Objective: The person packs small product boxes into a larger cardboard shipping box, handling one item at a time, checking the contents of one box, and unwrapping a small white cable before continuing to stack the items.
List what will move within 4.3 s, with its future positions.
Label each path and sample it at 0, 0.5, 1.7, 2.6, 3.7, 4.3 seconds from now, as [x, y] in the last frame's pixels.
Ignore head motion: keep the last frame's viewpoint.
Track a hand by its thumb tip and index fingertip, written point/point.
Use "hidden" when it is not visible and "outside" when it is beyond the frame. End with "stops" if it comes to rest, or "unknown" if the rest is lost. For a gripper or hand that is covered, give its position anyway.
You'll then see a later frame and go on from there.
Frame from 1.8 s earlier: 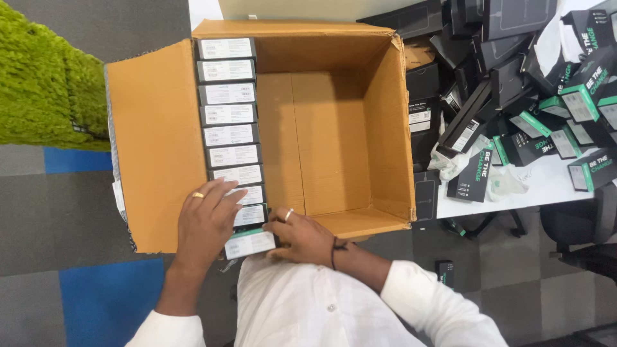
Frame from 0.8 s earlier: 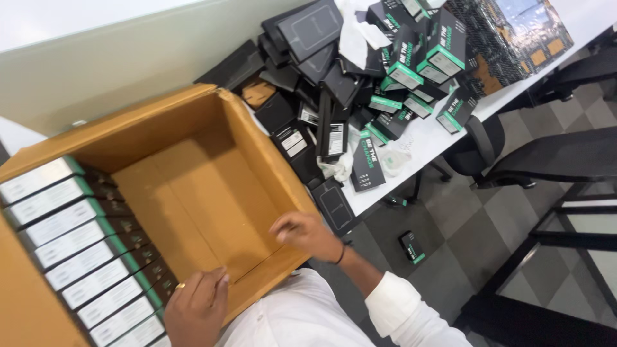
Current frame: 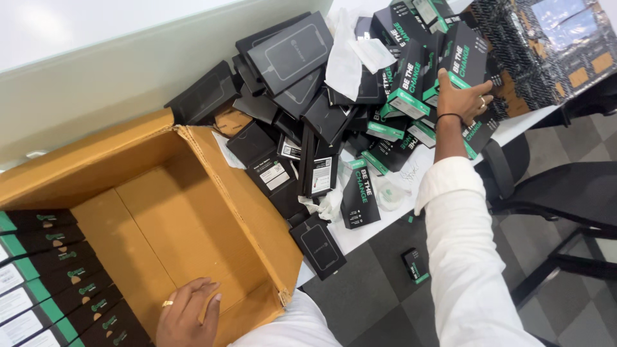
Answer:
black and green product box: [463, 63] [476, 109] [71, 201] [57, 202] stops
black and green product box: [434, 77] [434, 77] [434, 77] [434, 77] [454, 72] [346, 228]
left hand: [217, 297]/[216, 286] [181, 312]/[178, 301] outside outside [205, 298]/[182, 273] [195, 314]/[190, 303]
right hand: [438, 76]/[495, 82] [465, 139]/[505, 138] [104, 212]/[130, 186] [144, 258]/[146, 245] [435, 98]/[470, 95] [352, 243]/[384, 201]

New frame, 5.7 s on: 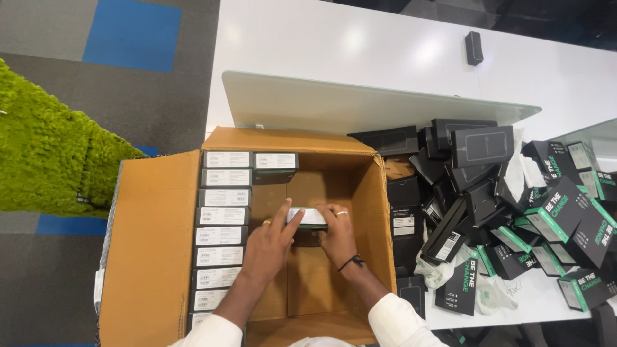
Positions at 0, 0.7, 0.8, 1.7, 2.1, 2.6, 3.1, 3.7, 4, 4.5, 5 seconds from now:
black and green product box: [308, 218] [275, 183] [276, 182] stops
black and green product box: [559, 210] [559, 210] [559, 210] [559, 210] [559, 210] [559, 210] [561, 204] [543, 301] [414, 298] [299, 235] [281, 202]
left hand: [287, 240]/[299, 213] [255, 192]/[258, 183] [261, 191]/[262, 176] [270, 197]/[272, 169] [351, 221]/[353, 205] [420, 269]/[430, 254] [416, 252]/[425, 246] [456, 306]/[487, 296] [367, 295]/[367, 271] [273, 247]/[276, 217] [262, 217]/[264, 206]
right hand: [318, 232]/[317, 208] [279, 198]/[300, 171] [275, 196]/[287, 175] [292, 208]/[307, 176] [367, 247]/[366, 236] [521, 238]/[552, 239] [529, 206]/[563, 216] [553, 333]/[560, 302] [426, 325]/[432, 262] [297, 236]/[303, 216] [290, 213]/[297, 201]

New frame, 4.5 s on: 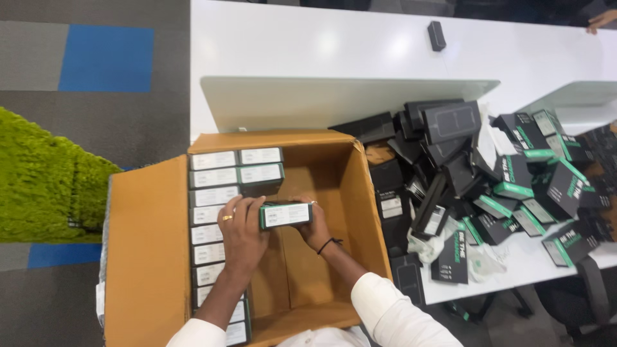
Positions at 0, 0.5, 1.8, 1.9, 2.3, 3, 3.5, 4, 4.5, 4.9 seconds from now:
black and green product box: [286, 214] [268, 187] [269, 180] stops
black and green product box: [513, 176] [513, 176] [513, 176] [513, 176] [508, 162] [508, 166] [560, 221] [391, 239] [288, 221] [272, 207]
left hand: [264, 229]/[263, 198] [250, 203]/[251, 191] [371, 237]/[371, 210] [381, 237]/[380, 211] [396, 230]/[396, 207] [385, 229]/[390, 219] [388, 233]/[394, 227] [365, 258]/[373, 236] [269, 235]/[265, 207] [258, 221]/[259, 205]
right hand: [288, 221]/[291, 201] [281, 203]/[286, 191] [469, 211]/[479, 202] [491, 205]/[502, 199] [488, 181]/[522, 169] [483, 181]/[517, 172] [553, 224]/[576, 221] [387, 272]/[410, 229] [289, 227]/[290, 211] [281, 213]/[288, 197]

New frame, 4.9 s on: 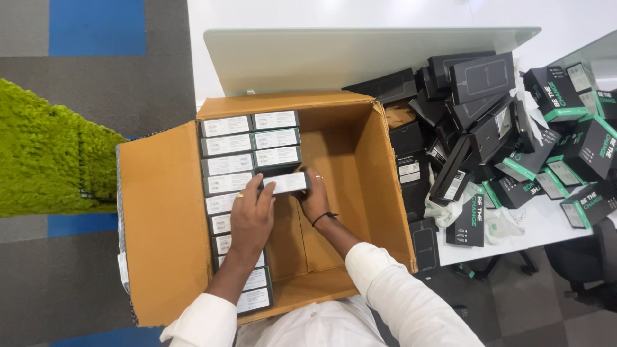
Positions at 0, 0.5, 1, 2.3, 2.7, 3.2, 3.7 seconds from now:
black and green product box: [284, 183] [275, 169] [288, 174] stops
black and green product box: [468, 218] [468, 218] [468, 218] [535, 213] [479, 242] [336, 222] [291, 193]
left hand: [271, 198]/[271, 182] [274, 201]/[271, 183] [279, 210]/[273, 186] [371, 219]/[369, 200] [442, 260]/[434, 217] [327, 234]/[322, 213] [279, 201]/[282, 198]
right hand: [292, 189]/[299, 173] [283, 183]/[291, 168] [328, 198]/[331, 187] [532, 238]/[537, 217] [512, 283]/[488, 245] [344, 235]/[338, 213] [294, 206]/[303, 188]

